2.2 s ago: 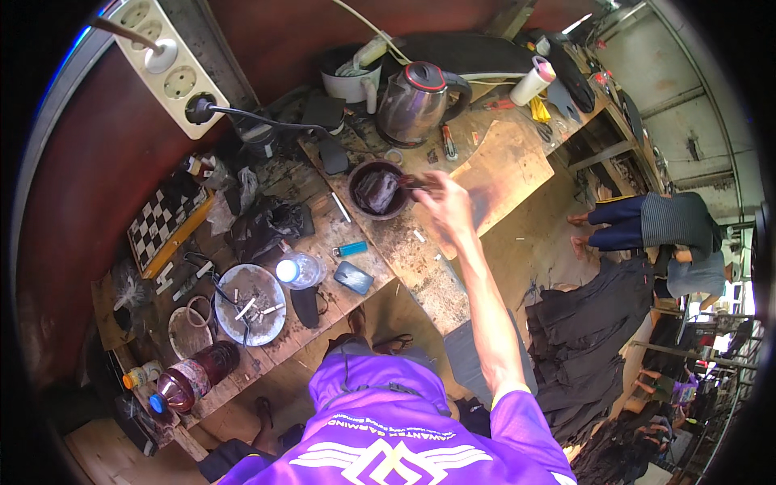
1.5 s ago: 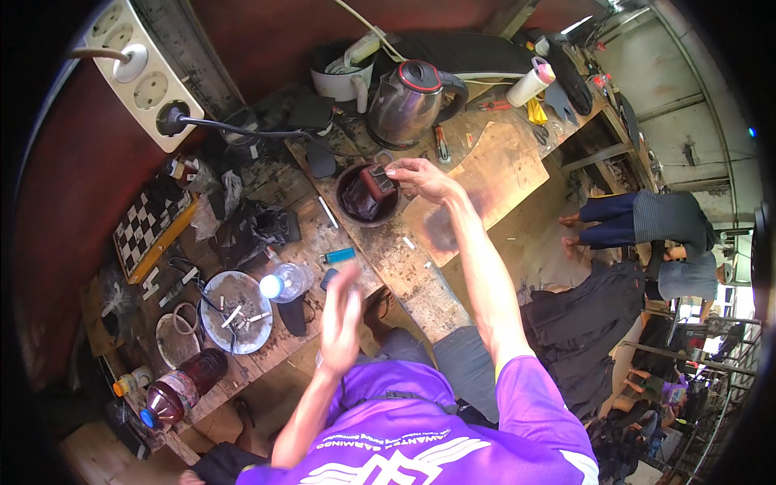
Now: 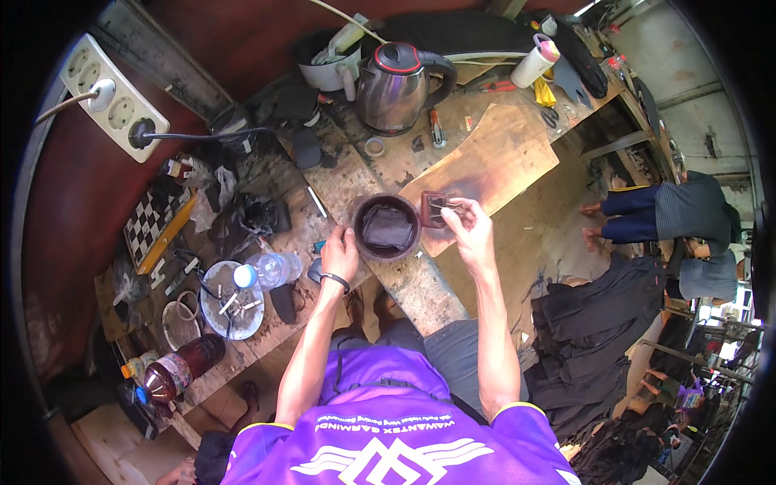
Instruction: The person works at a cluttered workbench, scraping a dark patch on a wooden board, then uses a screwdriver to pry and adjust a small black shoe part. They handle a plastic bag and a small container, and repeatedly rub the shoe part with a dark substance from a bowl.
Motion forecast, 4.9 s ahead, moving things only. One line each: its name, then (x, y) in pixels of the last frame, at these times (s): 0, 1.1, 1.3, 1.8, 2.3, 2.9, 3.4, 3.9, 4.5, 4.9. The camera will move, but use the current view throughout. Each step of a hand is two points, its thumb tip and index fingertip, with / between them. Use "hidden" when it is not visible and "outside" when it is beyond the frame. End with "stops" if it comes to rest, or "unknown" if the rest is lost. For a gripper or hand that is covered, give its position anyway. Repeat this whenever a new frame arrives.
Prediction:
dark red block with clip handle: (435, 210) (425, 182) (424, 181) (491, 171) (463, 208) (456, 212) (481, 187) (421, 181) (463, 176) (446, 176)
dark round bowl: (387, 227) (416, 187) stops
left hand: (347, 228)/(345, 225) (386, 179)/(379, 172) (389, 197)/(383, 187) (409, 294)/(409, 284) (415, 296)/(416, 286) (412, 298)/(412, 288) (404, 303)/(403, 291) stops
right hand: (442, 214)/(448, 203) (426, 188)/(430, 170) (425, 191)/(428, 173) (498, 171)/(492, 167) (463, 204)/(475, 201) (456, 218)/(468, 208) (489, 186)/(486, 166) (426, 194)/(426, 174) (479, 178)/(467, 159) (451, 178)/(460, 163)

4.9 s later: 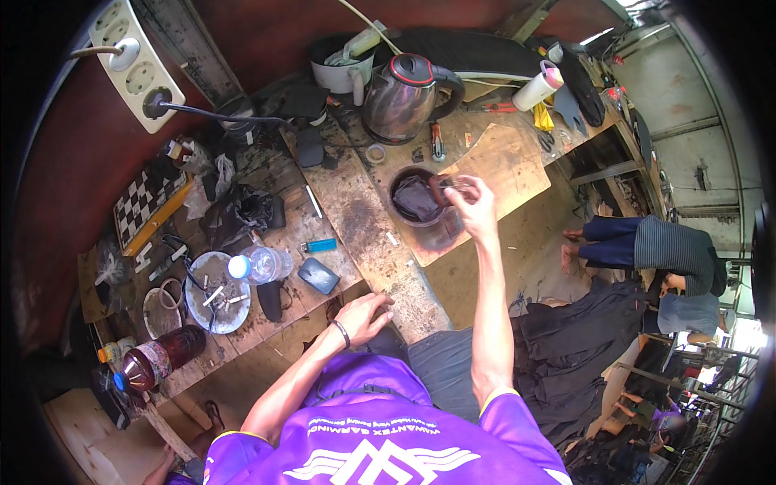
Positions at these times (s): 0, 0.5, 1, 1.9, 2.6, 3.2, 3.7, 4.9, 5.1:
dark red block with clip handle: (443, 189) (458, 193) (461, 218) (478, 222) (450, 222) (490, 213) (466, 199) (428, 185) (506, 185)
right hand: (447, 191)/(457, 177) (463, 192)/(469, 185) (456, 224)/(473, 213) (484, 221)/(483, 211) (448, 224)/(462, 223) (495, 219)/(491, 216) (464, 202)/(475, 193) (431, 194)/(435, 176) (499, 199)/(510, 181)

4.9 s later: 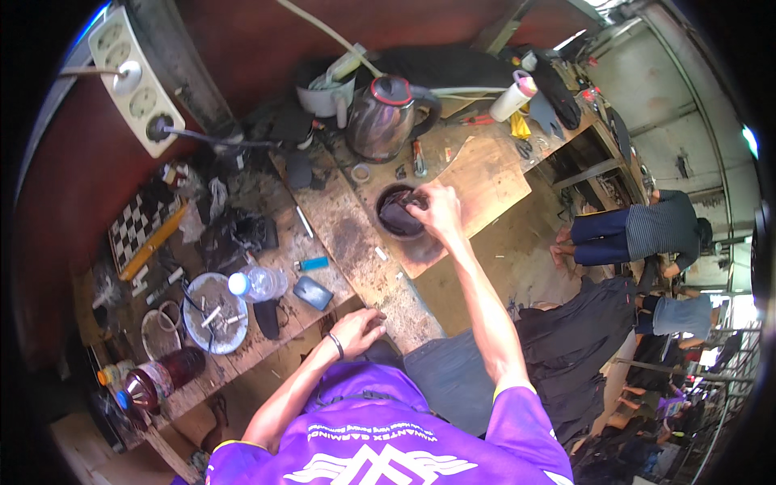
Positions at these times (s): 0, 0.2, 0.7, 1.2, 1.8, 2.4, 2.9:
dark red block with clip handle: (412, 200) (485, 194) (553, 246) (465, 229) (437, 230) (433, 235) (429, 225)
left hand: (382, 330)/(382, 319) (382, 331)/(382, 319) (392, 331)/(393, 319) (410, 327)/(415, 316) (424, 326)/(429, 309) (425, 318)/(424, 310) (416, 309)/(410, 305)
right hand: (415, 209)/(418, 191) (478, 207)/(489, 189) (538, 260)/(564, 239) (465, 230)/(468, 231) (438, 230)/(453, 229) (438, 241)/(447, 236) (418, 228)/(428, 231)

